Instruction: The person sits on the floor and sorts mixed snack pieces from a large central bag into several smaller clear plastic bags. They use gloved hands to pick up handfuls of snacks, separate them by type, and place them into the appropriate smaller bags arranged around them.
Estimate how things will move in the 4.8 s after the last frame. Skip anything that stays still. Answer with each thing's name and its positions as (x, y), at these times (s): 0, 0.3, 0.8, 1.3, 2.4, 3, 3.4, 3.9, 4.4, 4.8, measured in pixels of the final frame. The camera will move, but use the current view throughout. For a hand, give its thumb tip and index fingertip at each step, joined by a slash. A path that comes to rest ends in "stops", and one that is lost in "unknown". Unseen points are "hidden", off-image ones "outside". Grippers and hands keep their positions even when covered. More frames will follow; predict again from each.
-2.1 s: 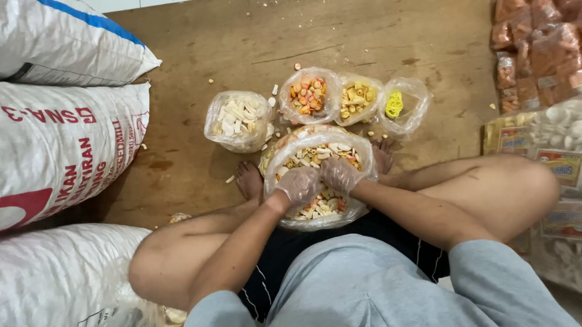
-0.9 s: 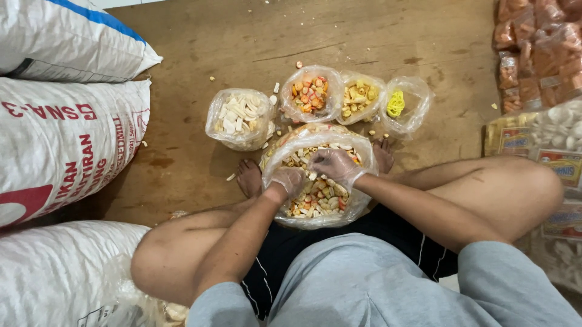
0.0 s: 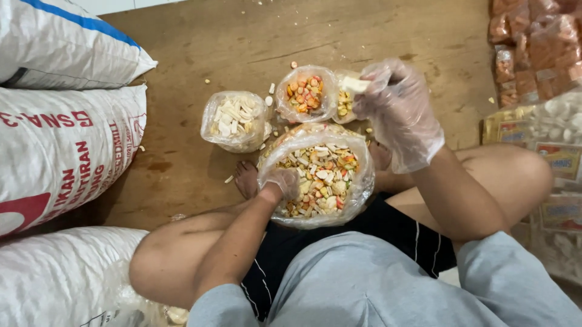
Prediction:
clear plastic bag of white crackers: (235, 121) (235, 121) (235, 121) (235, 121) (221, 114) (220, 117) (227, 122) stops
white oblong cracker: (355, 84) (356, 77) (264, 126) hidden hidden hidden hidden hidden hidden hidden
left hand: (292, 185)/(291, 185) (292, 187)/(290, 186) (298, 184)/(295, 180) (298, 159)/(304, 161) (195, 119)/(194, 123) (188, 125)/(192, 126) (198, 141)/(198, 147) (190, 131)/(190, 135) (305, 177)/(304, 181) (295, 172)/(294, 169)
right hand: (368, 86)/(366, 82) (367, 77)/(368, 73) (266, 125)/(266, 118) (262, 109)/(268, 98) (243, 95)/(242, 93) (244, 91)/(245, 93) (258, 115)/(259, 115) (262, 123)/(267, 121) (340, 162)/(336, 151) (348, 159)/(344, 150)

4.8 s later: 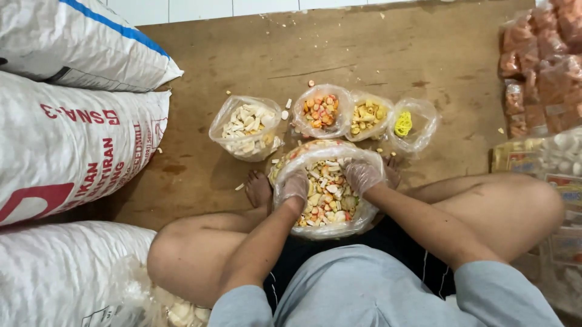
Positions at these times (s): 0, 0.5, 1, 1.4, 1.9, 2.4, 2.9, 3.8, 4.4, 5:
bunch of white oval crackers: hidden hidden (322, 160) (323, 143) (287, 123) hidden hidden hidden hidden hidden
bunch of white cracker pieces: hidden hidden hidden hidden hidden hidden hidden hidden (347, 150) (335, 155)
left hand: (305, 183)/(304, 180) (305, 189)/(304, 190) (321, 167)/(317, 162) (319, 140)/(320, 131) (296, 124)/(294, 118) (275, 133)/(246, 123) (317, 199)/(311, 198) (318, 195)/(313, 194) (334, 180)/(329, 165) (335, 156)/(334, 143)
right hand: (357, 176)/(353, 167) (357, 169)/(360, 171) (332, 184)/(327, 169) (336, 152)/(333, 133) (333, 145)/(333, 129) (322, 190)/(320, 163) (352, 169)/(346, 162) (334, 181)/(331, 180) (350, 161)/(343, 148) (327, 161)/(331, 147)

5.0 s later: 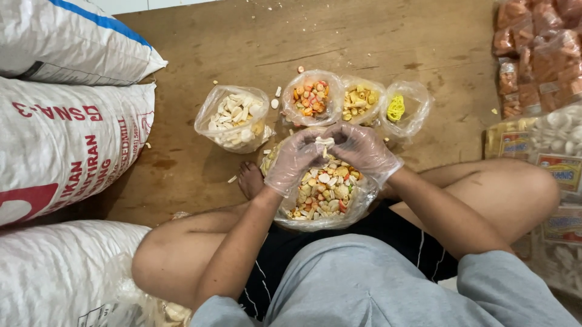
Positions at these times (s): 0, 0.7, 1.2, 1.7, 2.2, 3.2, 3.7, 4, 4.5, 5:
bunch of white cracker pieces: (325, 144) (330, 136) (314, 136) hidden hidden hidden hidden hidden hidden hidden
left hand: (324, 144)/(322, 131) (327, 162)/(328, 149) (310, 131)/(304, 125) (245, 122)/(214, 100) (315, 186)/(312, 179) (308, 186)/(307, 171) (306, 182)/(303, 168) (305, 180)/(300, 167) (319, 185)/(307, 175) (298, 145)/(297, 141)
right hand: (317, 150)/(320, 135) (337, 138)/(332, 124) (325, 144)/(324, 129) (327, 160)/(328, 154) (341, 152)/(341, 142) (336, 153)/(354, 150) (359, 148)/(349, 137) (348, 146)/(331, 139) (320, 162)/(313, 149) (316, 148)/(315, 133)

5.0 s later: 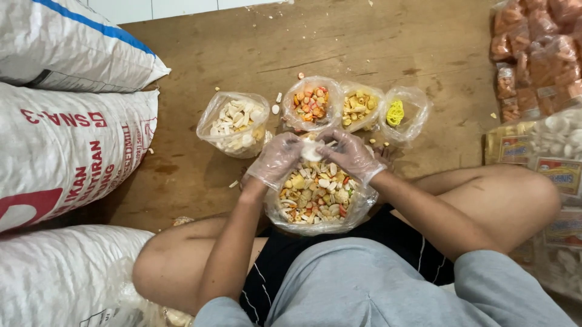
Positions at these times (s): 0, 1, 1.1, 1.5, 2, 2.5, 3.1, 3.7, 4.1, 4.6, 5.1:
large round white cracker: (311, 152) (233, 114) (233, 114) (233, 114) (233, 114) (233, 114) (233, 114) hidden hidden hidden hidden
curved white cracker: hidden hidden hidden hidden (332, 140) (324, 140) hidden hidden hidden (231, 115) (231, 115)
round yellow cracker: hidden hidden hidden hidden (317, 152) hidden hidden (326, 132) (358, 96) hidden hidden
left hand: (302, 148)/(301, 144) (300, 184)/(300, 189) (308, 184)/(304, 184) (305, 184)/(303, 182) (312, 151)/(312, 142) (325, 160)/(322, 151) (314, 149)/(310, 141) (247, 115)/(235, 108) (248, 115)/(244, 106) (322, 171)/(318, 169) (306, 195)/(303, 196)
right hand: (320, 152)/(319, 137) (328, 178)/(324, 172) (327, 176)/(325, 173) (326, 171)/(325, 168) (333, 139)/(329, 128) (327, 140)/(328, 127) (322, 145)/(322, 139) (331, 134)/(334, 120) (358, 110)/(361, 103) (361, 102)/(362, 93) (329, 188)/(336, 184)

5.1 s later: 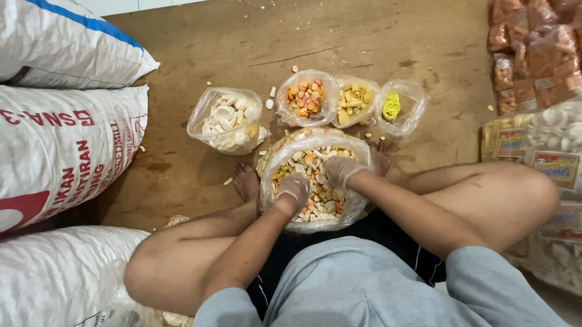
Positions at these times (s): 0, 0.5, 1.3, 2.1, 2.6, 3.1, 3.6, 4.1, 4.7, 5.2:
small cream cracker: hidden hidden (315, 153) (325, 142) (322, 142) (328, 135) (318, 170) (328, 137) (366, 93) hidden
left hand: (302, 192)/(300, 192) (302, 196)/(299, 193) (305, 195)/(300, 192) (300, 141)/(304, 141) (309, 157)/(307, 147) (297, 149)/(297, 138) (296, 149)/(297, 139) (298, 146)/(297, 134) (293, 134)/(292, 128) (322, 153)/(317, 144)
right hand: (325, 184)/(333, 180) (327, 167)/(332, 170) (311, 163)/(303, 162) (314, 151)/(310, 143) (313, 149)/(308, 146) (318, 144)/(313, 141) (313, 174)/(314, 167) (321, 145)/(315, 146) (357, 105)/(356, 105) (313, 162)/(310, 155)

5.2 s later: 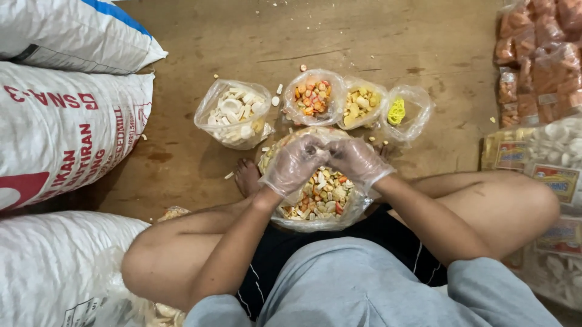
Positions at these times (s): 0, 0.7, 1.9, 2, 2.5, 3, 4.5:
left hand: (330, 153)/(326, 144) (255, 119)/(233, 102) (285, 121)/(283, 115) (255, 109)/(242, 105) (268, 120)/(242, 110) (286, 121)/(285, 115) (290, 149)/(287, 137)
right hand: (320, 163)/(317, 155) (322, 178)/(325, 164) (315, 153)/(315, 150) (310, 170)/(310, 164) (326, 163)/(326, 155) (308, 159)/(309, 157) (322, 163)/(323, 155)

